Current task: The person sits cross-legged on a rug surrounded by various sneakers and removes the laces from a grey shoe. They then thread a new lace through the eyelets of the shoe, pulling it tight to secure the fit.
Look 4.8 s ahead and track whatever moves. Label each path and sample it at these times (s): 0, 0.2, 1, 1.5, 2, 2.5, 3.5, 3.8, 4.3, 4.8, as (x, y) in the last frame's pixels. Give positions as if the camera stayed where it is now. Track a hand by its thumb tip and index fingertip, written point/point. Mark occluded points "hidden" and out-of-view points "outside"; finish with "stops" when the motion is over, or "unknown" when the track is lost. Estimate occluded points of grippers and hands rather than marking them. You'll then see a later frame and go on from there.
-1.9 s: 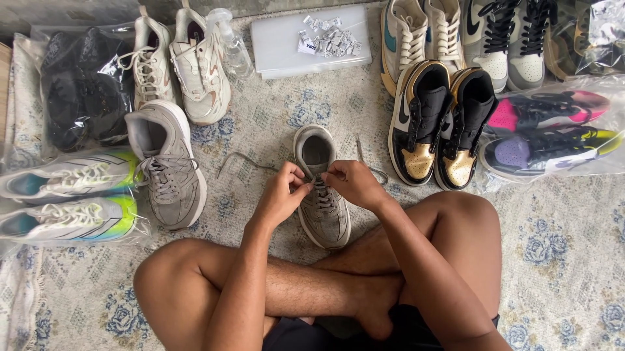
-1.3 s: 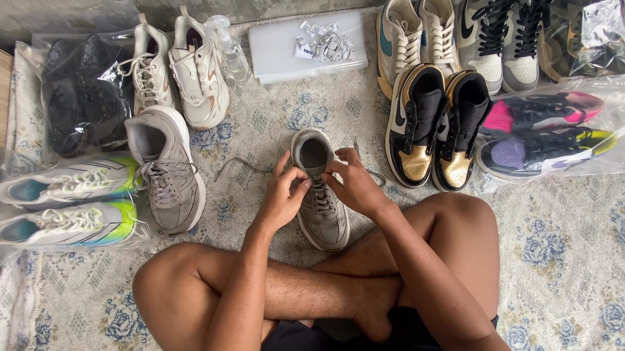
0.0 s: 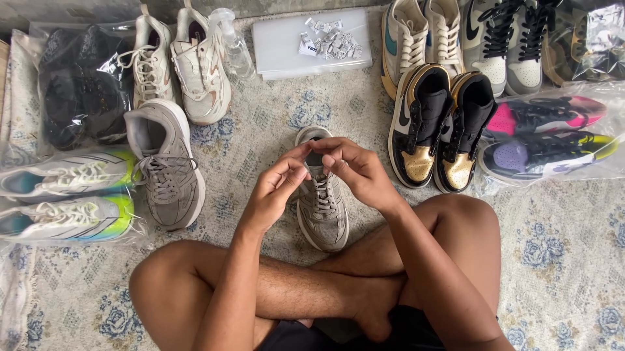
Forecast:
grey shoelace: (319, 177) (318, 177) (323, 223) (332, 273) (336, 295) (332, 216) (328, 185) (326, 171) (325, 168) (325, 166)
left hand: (304, 171)/(309, 179) (301, 161)/(307, 170) (310, 180)/(321, 178) (328, 215)/(329, 196) (325, 207)/(324, 189) (324, 177)/(297, 143) (325, 188)/(319, 188) (325, 178)/(320, 178) (327, 180)/(328, 181) (329, 173)/(329, 176)
right hand: (326, 160)/(325, 174) (321, 152)/(324, 169) (327, 172)/(321, 182) (344, 199)/(335, 193) (359, 209)/(350, 202) (344, 168)/(347, 132) (333, 184)/(335, 185) (333, 176)/(337, 175) stops

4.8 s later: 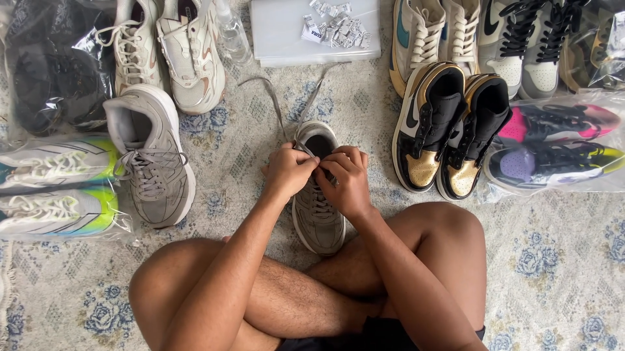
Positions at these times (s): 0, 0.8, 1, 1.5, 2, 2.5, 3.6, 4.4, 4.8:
left hand: (316, 161)/(316, 164) (317, 158)/(315, 165) (315, 160)/(313, 165) (319, 177)/(312, 166) (321, 171)/(315, 168) (323, 166)/(318, 168) (300, 161)/(306, 144) (311, 163)/(312, 158) (310, 156)/(312, 154)
right hand: (318, 165)/(319, 167) (315, 170)/(321, 171) (316, 171)/(321, 172) (323, 160)/(322, 168) (324, 158)/(322, 165) (329, 153)/(316, 161) (319, 166)/(319, 171) stops

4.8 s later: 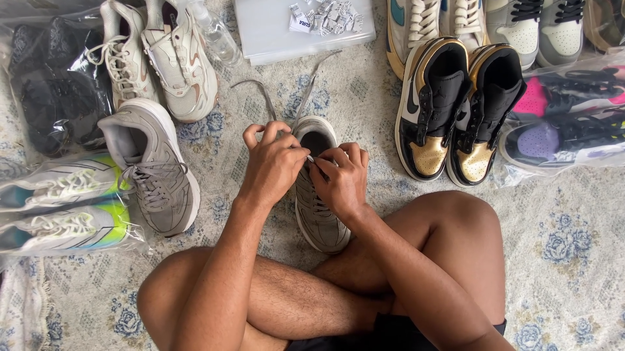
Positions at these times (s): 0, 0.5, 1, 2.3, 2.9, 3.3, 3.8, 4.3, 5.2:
grey shoelace: (310, 158) (313, 156) (302, 155) (310, 159) (309, 160) (308, 163) (293, 156) (272, 150) (271, 161)
left hand: (305, 155)/(307, 153) (308, 153)/(312, 150) (286, 158)/(287, 155) (308, 164)/(310, 158) (303, 166)/(301, 161) (295, 176)/(296, 183) (262, 150)/(269, 165) (183, 133)/(193, 143) (202, 132)/(219, 144)
right hand: (313, 165)/(315, 164) (314, 159)/(316, 161) (315, 158)/(316, 160) (315, 161)/(315, 161) (314, 161)/(314, 160) (316, 160)/(315, 160) (314, 162)/(315, 163) (318, 161)/(317, 163) (312, 174)/(320, 146)

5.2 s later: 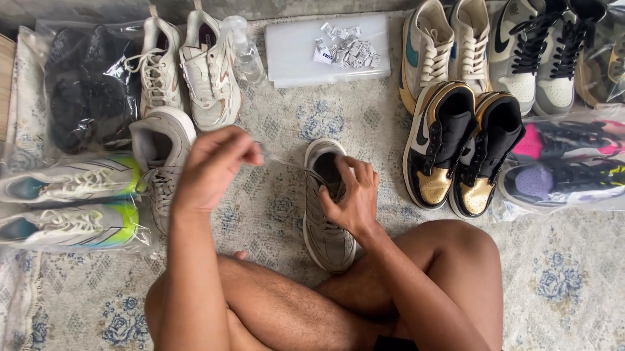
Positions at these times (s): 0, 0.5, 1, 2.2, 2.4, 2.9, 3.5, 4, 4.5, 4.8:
grey shoelace: (298, 168) (324, 171) (321, 169) (323, 165) (321, 167) (322, 168) (323, 167) (328, 175) (319, 172) (321, 177)
left hand: (240, 135)/(253, 147) (317, 164)/(322, 177) (313, 162)/(317, 175) (315, 169)/(317, 158) (315, 170)/(315, 157) (317, 172)/(316, 161) (320, 173)/(324, 156) (322, 174)/(327, 166) (314, 161)/(312, 175) (320, 167)/(313, 186)
right hand: (325, 187)/(335, 161) (318, 184)/(317, 162) (324, 172)/(321, 166) (330, 167)/(325, 158) (327, 172)/(321, 164) (325, 173)/(322, 166) (329, 172)/(324, 172) (328, 179)/(324, 187) (327, 181)/(323, 180) (326, 180)/(322, 178)

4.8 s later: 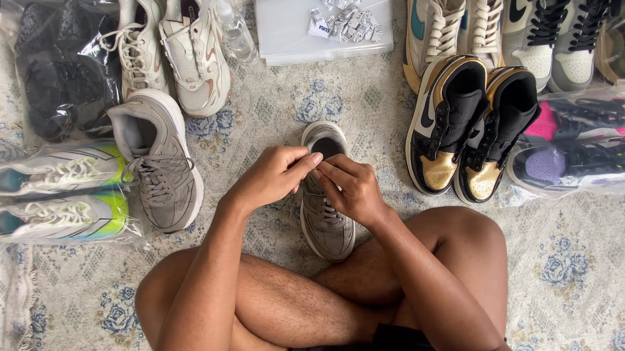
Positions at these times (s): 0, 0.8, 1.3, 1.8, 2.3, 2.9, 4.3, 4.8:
grey shoelace: (315, 169) (313, 165) (314, 167) (310, 165) (316, 169) (316, 168) (314, 156) (304, 152)
left hand: (314, 159)/(307, 179) (306, 158)/(311, 152) (307, 173)/(312, 165) (304, 153)/(302, 170) (311, 157)/(301, 186) (312, 150)/(304, 186) (303, 142)/(296, 161) (267, 120)/(259, 140)

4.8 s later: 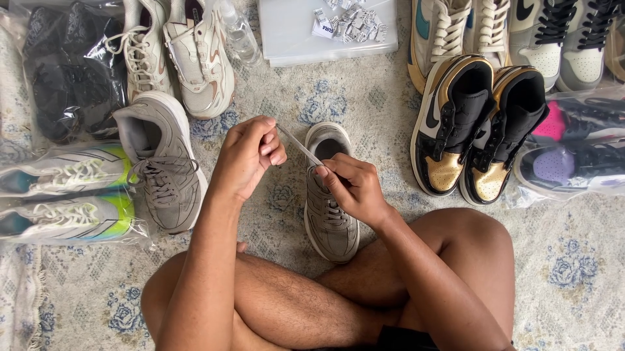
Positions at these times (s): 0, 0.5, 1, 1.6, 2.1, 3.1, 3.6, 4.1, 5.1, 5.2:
grey shoelace: (307, 152) (306, 149) (303, 147) (291, 147) (274, 147) (240, 142) (246, 140) (248, 141) stops
left hand: (270, 120)/(261, 140) (267, 119)/(261, 139) (268, 121)/(263, 139) (234, 111)/(230, 130) (163, 101)/(165, 117) (44, 103)/(63, 119) (42, 101)/(62, 117) (38, 101)/(57, 117) (52, 101)/(67, 118) (70, 97)/(76, 113)
right hand: (323, 168)/(316, 173) (323, 165)/(324, 148) (324, 164)/(320, 163) (325, 170)/(323, 185) (330, 174)/(327, 184) (316, 178)/(314, 174) (324, 172)/(322, 171) (327, 173)/(326, 170) (332, 169)/(332, 172) (333, 169)/(331, 172)

